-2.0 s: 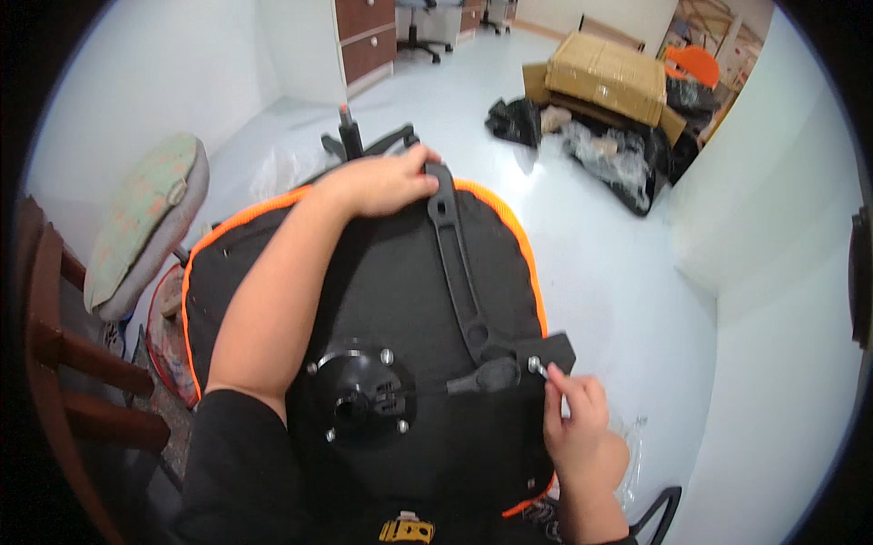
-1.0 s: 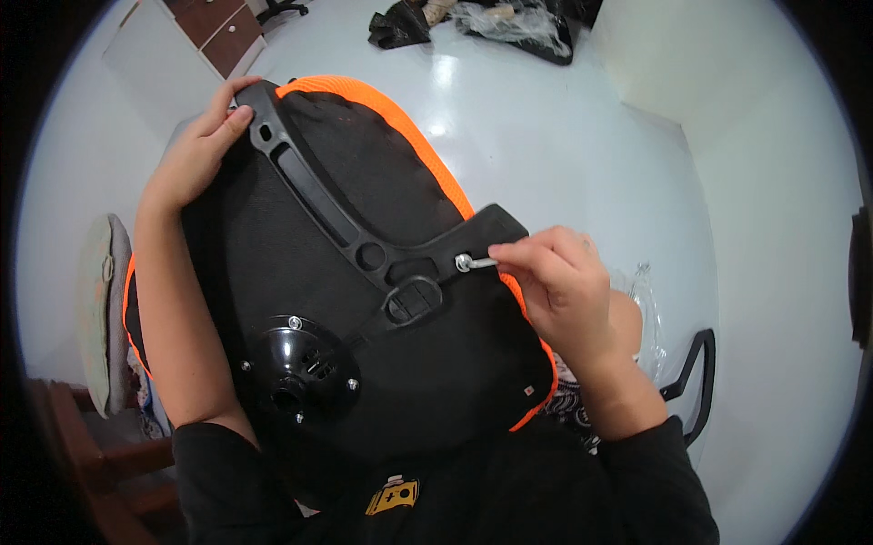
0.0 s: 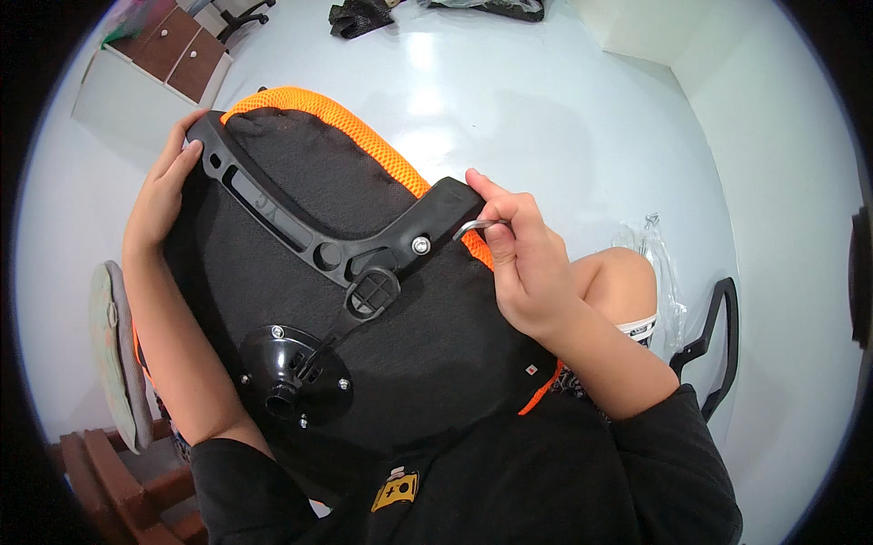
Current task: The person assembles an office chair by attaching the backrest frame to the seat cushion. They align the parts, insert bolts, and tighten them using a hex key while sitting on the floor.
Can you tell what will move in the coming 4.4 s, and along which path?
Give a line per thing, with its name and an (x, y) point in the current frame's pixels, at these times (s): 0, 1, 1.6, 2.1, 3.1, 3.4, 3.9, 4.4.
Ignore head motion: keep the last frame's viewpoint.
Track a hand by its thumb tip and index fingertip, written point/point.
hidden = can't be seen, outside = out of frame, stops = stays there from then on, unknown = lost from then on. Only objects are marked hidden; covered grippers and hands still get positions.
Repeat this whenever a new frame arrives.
black seat cushion with orange trim: (325, 286) (313, 277) (307, 279) stops
black plastic armrest: (308, 243) (334, 233) (341, 230) stops
silver hex key: (475, 225) (453, 240) (453, 241) (446, 259) (421, 281) (417, 283) (434, 265) (450, 247)
left hand: (197, 141)/(211, 113) (205, 141)/(212, 116) (212, 139)/(218, 117) stops
right hand: (488, 222)/(484, 215) (475, 237)/(466, 226) (480, 243)/(462, 236) (452, 301)/(435, 279) (426, 298)/(398, 269) (421, 294)/(398, 269) (414, 201)/(400, 193) (494, 276)/(456, 263)

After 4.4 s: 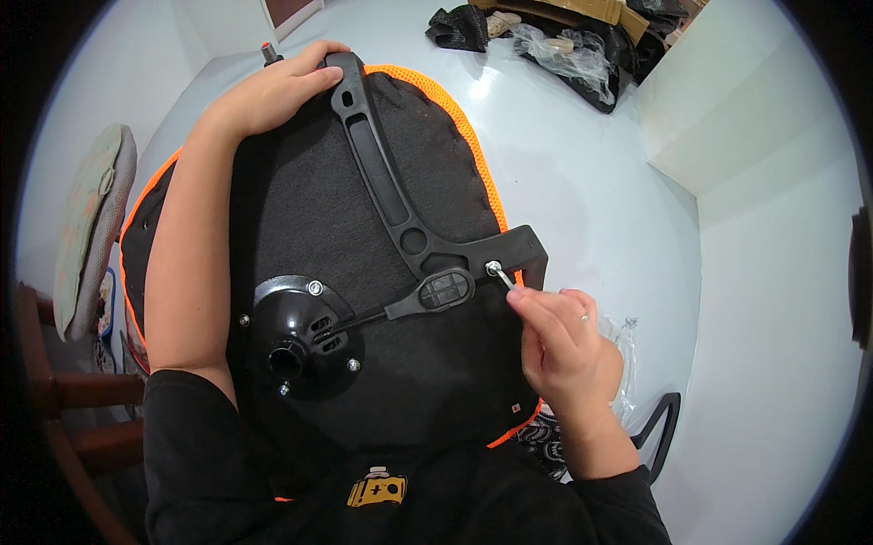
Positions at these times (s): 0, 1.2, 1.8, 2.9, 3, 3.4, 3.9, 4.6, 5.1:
silver hex key: (506, 279) (492, 245) (507, 294) (512, 272) (510, 279) (490, 285) (490, 252) (496, 292) (528, 283)
right hand: (527, 317)/(513, 294) (491, 256)/(482, 221) (506, 328)/(516, 308) (536, 282)/(524, 261) (528, 304)/(519, 278) (478, 299)/(488, 268) (475, 261)/(463, 236) (497, 322)/(504, 301) (482, 271)/(471, 254)

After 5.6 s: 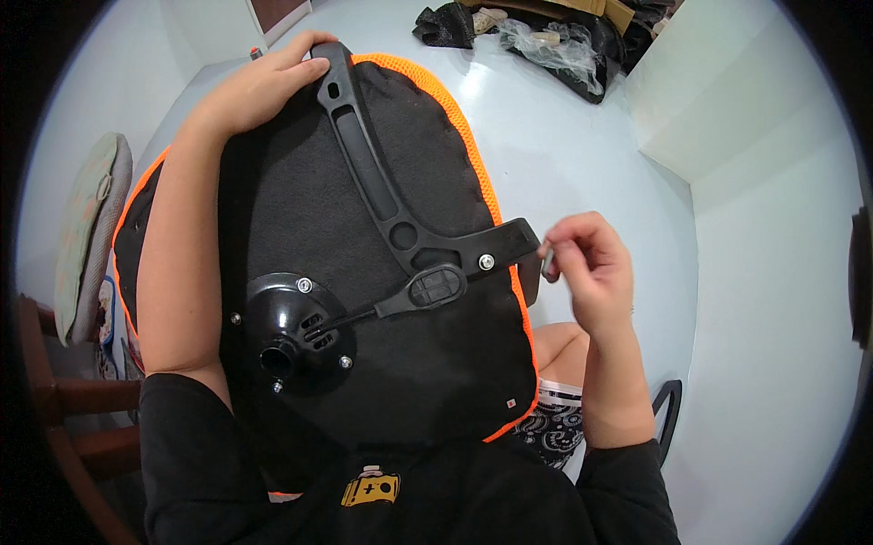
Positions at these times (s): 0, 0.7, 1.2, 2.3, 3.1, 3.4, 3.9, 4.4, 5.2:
silver hex key: (548, 260) (497, 272) (494, 267) (488, 283) (469, 275) (471, 274) (470, 274) (472, 261) (500, 258)
left hand: (319, 65)/(331, 46) (308, 74)/(322, 56) (311, 73)/(324, 54) (311, 76)/(322, 58) (337, 84)/(326, 55) (344, 100)/(328, 56) stops
right hand: (548, 246)/(538, 225) (501, 280)/(507, 266) (500, 275)/(506, 264) (487, 322)/(487, 285) (470, 285)/(471, 259) (473, 278)/(483, 216) (476, 284)/(483, 233) (473, 284)/(473, 271) (522, 259)/(519, 246)

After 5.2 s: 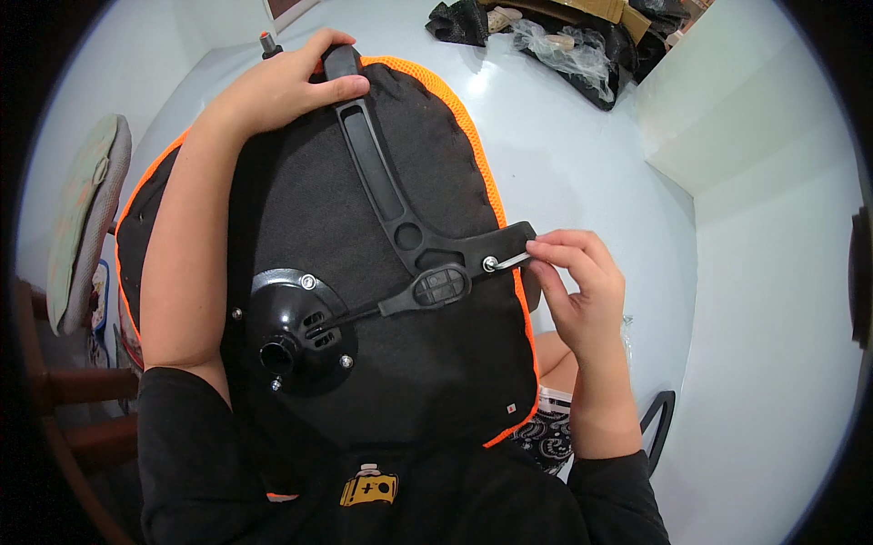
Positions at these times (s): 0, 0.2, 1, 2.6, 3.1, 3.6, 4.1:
silver hex key: (511, 260) (509, 273) (476, 291) (482, 249) (505, 284) (478, 280) (482, 279)
right hand: (533, 262)/(532, 248) (528, 293)/(529, 280) (482, 297)/(481, 268) (467, 258)/(462, 228) (511, 314)/(521, 301) (462, 310)/(459, 258) (514, 267)/(516, 232)

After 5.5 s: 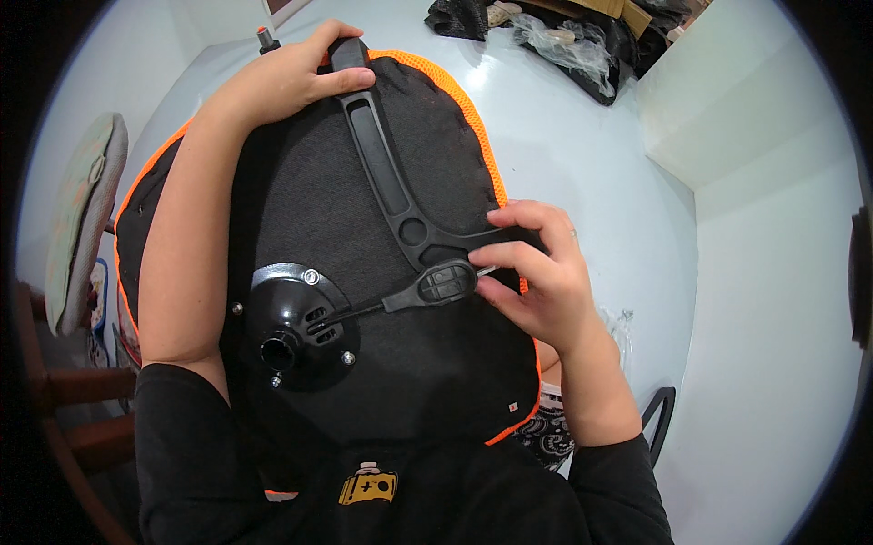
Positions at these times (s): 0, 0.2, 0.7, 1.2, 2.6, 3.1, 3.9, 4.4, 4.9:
black seat cushion with orange trim: (338, 240) (337, 240) (334, 238) (335, 239) (339, 239) (338, 240) (338, 240) (294, 249) (247, 274)
black plastic armrest: (402, 211) (402, 211) (397, 208) (398, 210) (404, 211) (402, 212) (400, 210) (418, 207) (423, 243)
silver hex key: (486, 271) (472, 239) (511, 242) (508, 274) (520, 270) (484, 280) (479, 262) hidden hidden
left hand: (365, 78)/(355, 34) (366, 83)/(348, 39) (363, 81)/(345, 37) (366, 81)/(352, 39) (374, 78)/(360, 37) (379, 85)/(355, 36) (345, 133)/(358, 32) (371, 137)/(369, 33) (362, 130)/outside
right hand: (482, 284)/(479, 257) (474, 254)/(470, 225) (532, 238)/(524, 213) (523, 300)/(523, 287) (531, 289)/(540, 272) (470, 306)/(484, 268) (472, 271)/(451, 229) (483, 247)/(463, 224) (523, 299)/(514, 295)

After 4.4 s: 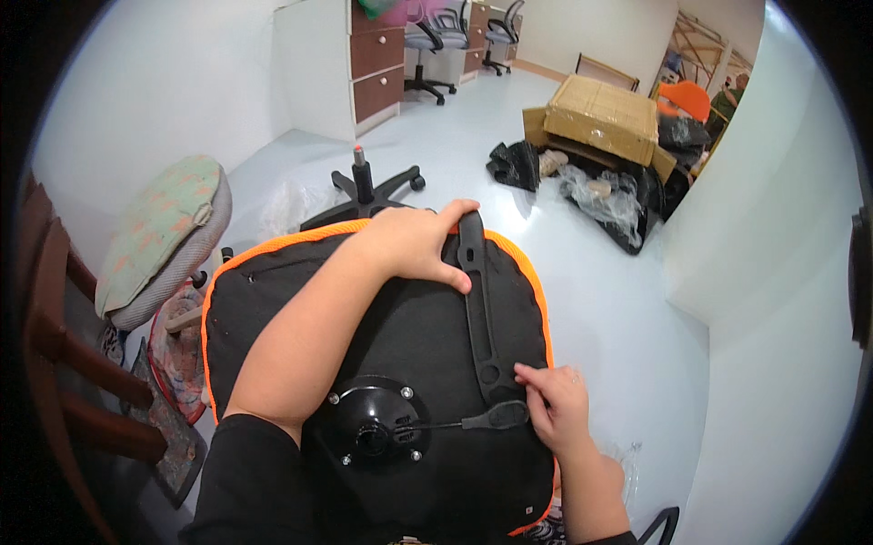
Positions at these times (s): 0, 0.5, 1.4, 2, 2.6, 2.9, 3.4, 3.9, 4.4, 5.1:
black seat cushion with orange trim: (385, 365) (377, 382) (394, 527) (407, 425) (386, 420) (376, 413) (385, 421) (387, 428) (387, 422) (380, 421)
black plastic armrest: (486, 354) (506, 386) (486, 503) (480, 398) (457, 404) (456, 399) (464, 411) (471, 420) (470, 407) (466, 403)
silver hex key: hidden hidden (608, 513) (561, 458) (529, 477) (527, 460) (547, 464) (566, 467) (555, 454) (548, 452)
silver bolt: hidden hidden (584, 523) (554, 441) (535, 463) (536, 451) (540, 459) (544, 466) (542, 450) (539, 445)
left hand: (461, 297)/(467, 206) (481, 312)/(494, 167) (426, 475)/outside (451, 331)/(457, 108) (425, 329)/(434, 195) (420, 321)/(425, 186) (424, 328)/(435, 165) (432, 338)/(442, 161) (430, 329)/(446, 162) (419, 317)/(440, 152)
right hand: (528, 388)/(518, 371) (554, 425)/(550, 421) (600, 518)/(625, 502) (538, 486)/(557, 479) (513, 505)/(522, 459) (508, 467)/(512, 437) (546, 426)/(536, 415) (598, 448)/(594, 443) (556, 463)/(585, 454) (540, 458)/(561, 474)

